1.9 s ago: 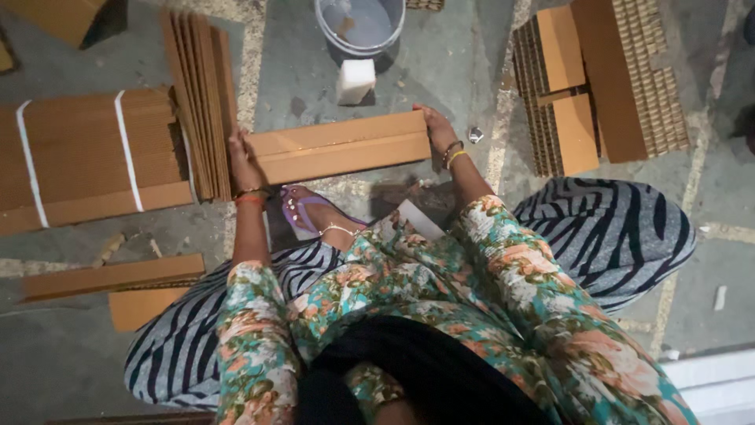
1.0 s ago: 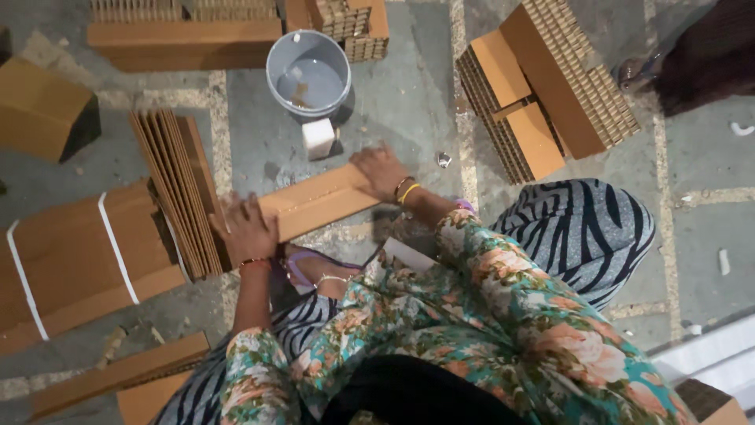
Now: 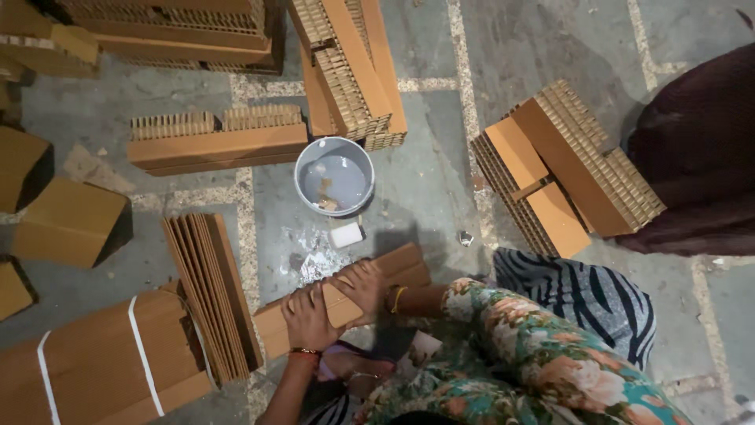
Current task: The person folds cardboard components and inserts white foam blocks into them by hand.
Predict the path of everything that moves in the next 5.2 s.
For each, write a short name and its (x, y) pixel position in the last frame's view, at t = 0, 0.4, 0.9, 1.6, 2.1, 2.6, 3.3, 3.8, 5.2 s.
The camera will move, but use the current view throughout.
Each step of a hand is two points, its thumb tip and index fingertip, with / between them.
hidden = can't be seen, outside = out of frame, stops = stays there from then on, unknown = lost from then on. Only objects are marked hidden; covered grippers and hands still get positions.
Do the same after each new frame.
long brown honeycomb cardboard assembly: (342, 300) (341, 311) (343, 316) (345, 299) (346, 310) (346, 320) (345, 317) (339, 323) (350, 316)
left hand: (352, 320)/(317, 282) (350, 332)/(314, 295) (328, 352)/(294, 314) (328, 331)/(298, 296) (348, 337)/(318, 294) (348, 343)/(325, 301) (345, 349)/(313, 302) (322, 362)/(287, 322) (351, 340)/(327, 298)
right hand: (347, 331)/(331, 278) (348, 339)/(329, 287) (394, 306)/(376, 271) (393, 297)/(377, 259) (382, 321)/(359, 275) (351, 342)/(333, 299) (365, 333)/(344, 292) (389, 319)/(377, 277) (360, 337)/(342, 294)

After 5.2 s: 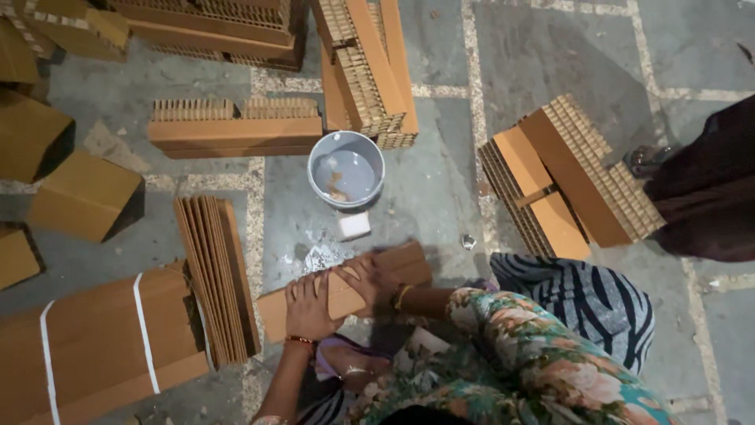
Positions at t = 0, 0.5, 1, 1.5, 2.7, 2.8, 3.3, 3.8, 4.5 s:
long brown honeycomb cardboard assembly: (344, 290) (339, 293) (341, 294) (337, 293) (339, 307) (339, 305) (335, 311) (337, 300) (335, 296)
left hand: (344, 314)/(323, 271) (345, 315)/(319, 274) (317, 330)/(282, 290) (316, 327)/(285, 290) (335, 334)/(308, 292) (332, 333)/(308, 290) (335, 339)/(305, 295) (312, 341)/(282, 298) (311, 335)/(282, 295)
right hand: (353, 311)/(338, 268) (350, 316)/(333, 270) (389, 294)/(373, 255) (387, 284)/(373, 253) (345, 320)/(329, 281) (345, 322)/(332, 281) (340, 337)/(323, 286) (386, 289)/(372, 254) (381, 288)/(370, 253)

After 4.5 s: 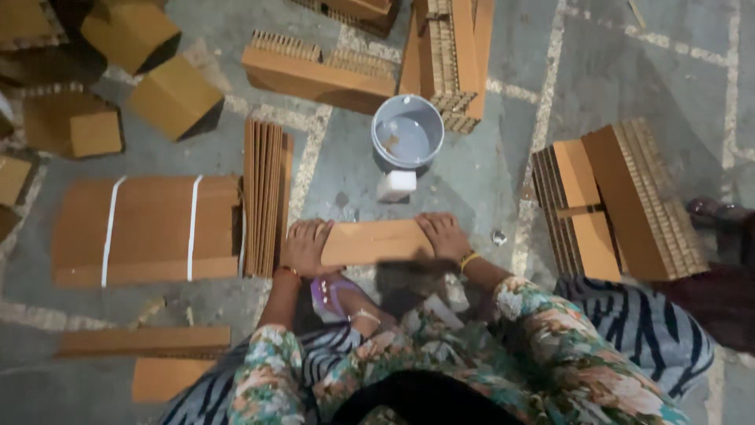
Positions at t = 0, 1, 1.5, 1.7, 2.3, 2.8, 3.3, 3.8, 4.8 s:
long brown honeycomb cardboard assembly: (375, 242) (372, 246) (373, 245) (369, 250) (373, 250) (375, 243) (379, 249) (392, 256) (398, 253)
left hand: (342, 267)/(330, 221) (370, 271)/(359, 222) (369, 269)/(359, 221) (338, 280)/(325, 229) (340, 274)/(327, 228) (342, 272)/(325, 224) (291, 221)/(298, 229) (322, 235)/(313, 239) (335, 230)/(329, 227)
right hand: (417, 253)/(420, 217) (370, 264)/(373, 221) (368, 274)/(373, 225) (401, 278)/(404, 228) (420, 265)/(422, 222) (418, 261)/(423, 220) (456, 226)/(457, 225) (464, 228)/(474, 235) (453, 232)/(458, 231)

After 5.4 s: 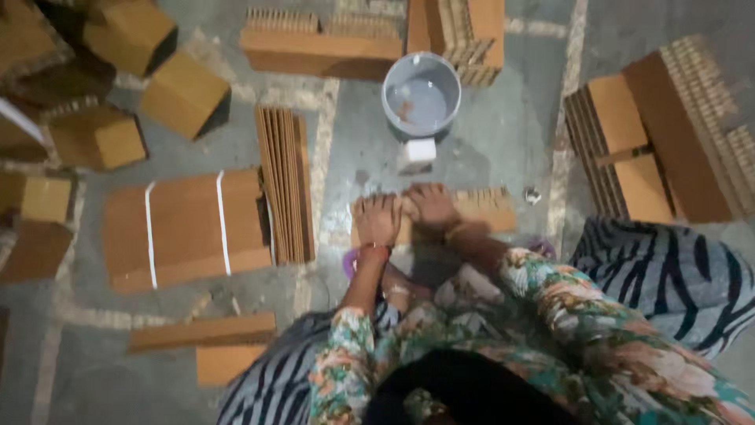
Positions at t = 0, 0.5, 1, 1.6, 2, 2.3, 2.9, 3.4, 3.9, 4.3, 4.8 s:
long brown honeycomb cardboard assembly: (433, 217) (432, 210) (427, 221) (427, 225) (424, 224) (427, 221) (418, 217) (415, 213) (414, 217) (413, 220) (418, 213)
left hand: (399, 204)/(393, 196) (398, 199)/(391, 189) (380, 212)/(372, 203) (358, 208)/(356, 212) (365, 209)/(358, 208) (390, 222)/(376, 205) (379, 200)/(374, 195) (378, 202)/(373, 197) (345, 206)/(341, 206) (342, 203)/(343, 203) (339, 201)/(339, 216)
right hand: (406, 211)/(405, 190) (406, 204)/(406, 191) (438, 206)/(438, 191) (479, 192)/(480, 191) (476, 193)/(481, 188) (440, 202)/(444, 195) (390, 205)/(394, 195) (386, 204)/(387, 191) (471, 187)/(474, 184) (477, 181)/(482, 186) (489, 162)/(485, 172)

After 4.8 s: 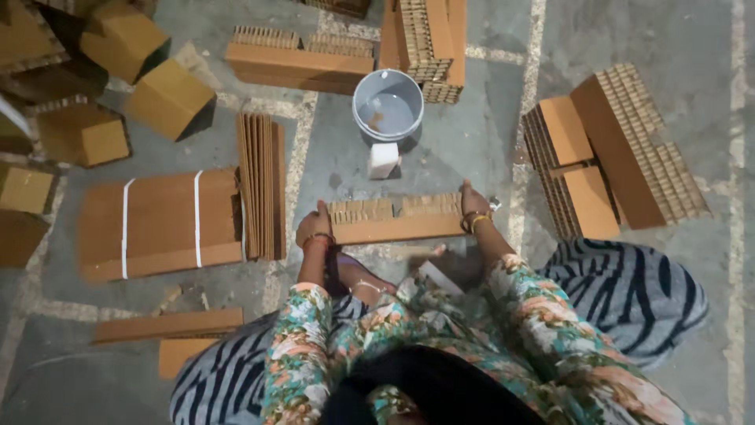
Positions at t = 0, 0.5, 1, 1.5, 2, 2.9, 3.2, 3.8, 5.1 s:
long brown honeycomb cardboard assembly: (395, 220) (399, 233) (394, 229) (400, 231) (396, 221) (404, 223) (401, 232) (393, 224) (389, 240)
left hand: (321, 202)/(320, 217) (314, 213)/(314, 218) (315, 206)/(312, 213) (343, 202)/(342, 209) (347, 192)/(341, 200) (385, 190)/(384, 197) (374, 198)/(369, 207) (316, 200)/(324, 204) (361, 211)/(361, 216)
right hand: (464, 177)/(460, 187) (478, 194)/(465, 208) (456, 198)/(460, 203) (451, 200)/(449, 206) (440, 194)/(442, 197) (389, 193)/(392, 194) (387, 201)/(391, 201) (450, 185)/(453, 192) (368, 211)/(373, 210)

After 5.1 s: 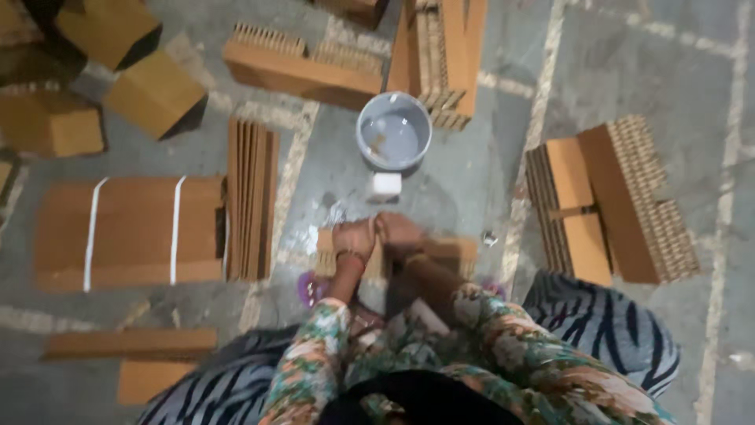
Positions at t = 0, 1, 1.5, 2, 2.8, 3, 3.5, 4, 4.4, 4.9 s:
long brown honeycomb cardboard assembly: (396, 255) (400, 258) (394, 246) (396, 240) (395, 251) (396, 252) (402, 264) (391, 252) (378, 243) (381, 244)
left hand: (371, 223)/(370, 228) (338, 227)/(334, 231) (322, 217)/(328, 218) (326, 212)/(328, 215) (366, 273)/(353, 228) (361, 277)/(361, 228) (365, 281)/(367, 239) (363, 272)/(355, 232) (323, 277)/(326, 225) (328, 272)/(328, 225)
right hand: (378, 224)/(383, 223) (420, 232)/(425, 232) (446, 212)/(450, 217) (467, 196)/(469, 208) (401, 261)/(408, 226) (377, 279)/(384, 229) (380, 287)/(387, 242) (372, 276)/(373, 231) (428, 263)/(424, 214) (457, 256)/(429, 214)

